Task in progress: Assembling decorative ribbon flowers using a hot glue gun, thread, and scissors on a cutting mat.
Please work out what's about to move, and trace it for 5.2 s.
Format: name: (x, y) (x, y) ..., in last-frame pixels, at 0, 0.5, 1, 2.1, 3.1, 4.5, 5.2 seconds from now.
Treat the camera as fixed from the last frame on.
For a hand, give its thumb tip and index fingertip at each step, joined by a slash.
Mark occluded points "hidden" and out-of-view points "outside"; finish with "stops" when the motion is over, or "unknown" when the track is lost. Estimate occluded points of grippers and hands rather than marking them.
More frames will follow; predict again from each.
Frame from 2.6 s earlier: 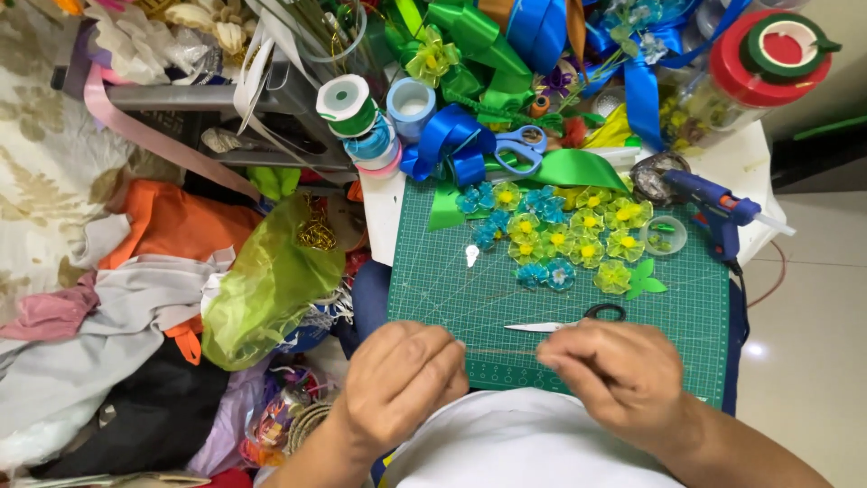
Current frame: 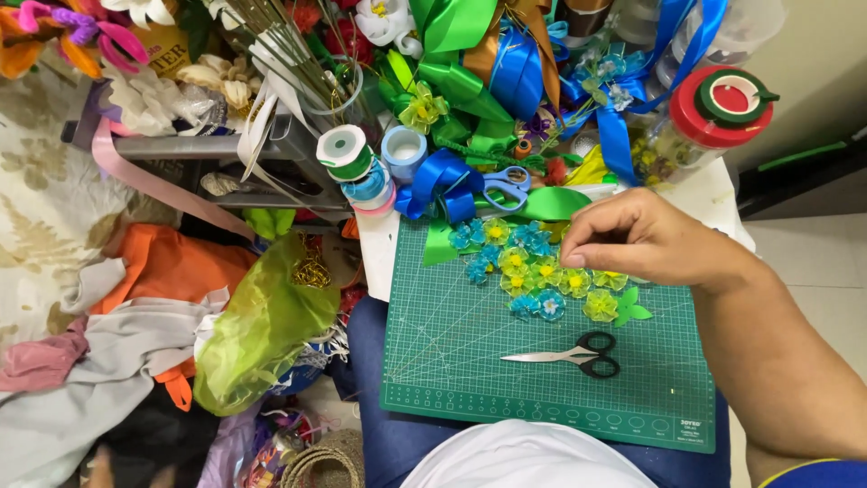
thin thread: (561, 263) (530, 300) (505, 292) (523, 303) (548, 342) (544, 331) (550, 308)
small silver needle threader: hidden hidden (557, 314) (557, 326) (559, 356) hidden hidden
right hand: (571, 263)/(566, 268) (529, 295)/(523, 304) (553, 294)/(522, 307) (565, 332)/(537, 299) (553, 342)/(538, 303) (556, 332)/(553, 331) (629, 327)/(623, 319)

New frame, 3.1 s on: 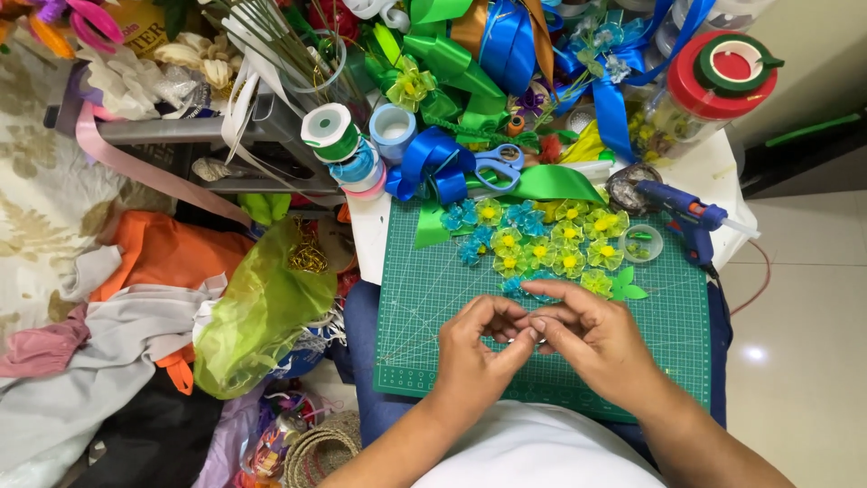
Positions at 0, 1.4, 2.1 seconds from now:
thin thread: (531, 325) (527, 314) (534, 290)
left hand: (532, 330)/(523, 320) (515, 314)/(516, 318) (457, 283)/(460, 288)
right hand: (536, 325)/(522, 286) (539, 315)/(537, 314) (613, 309)/(607, 301)

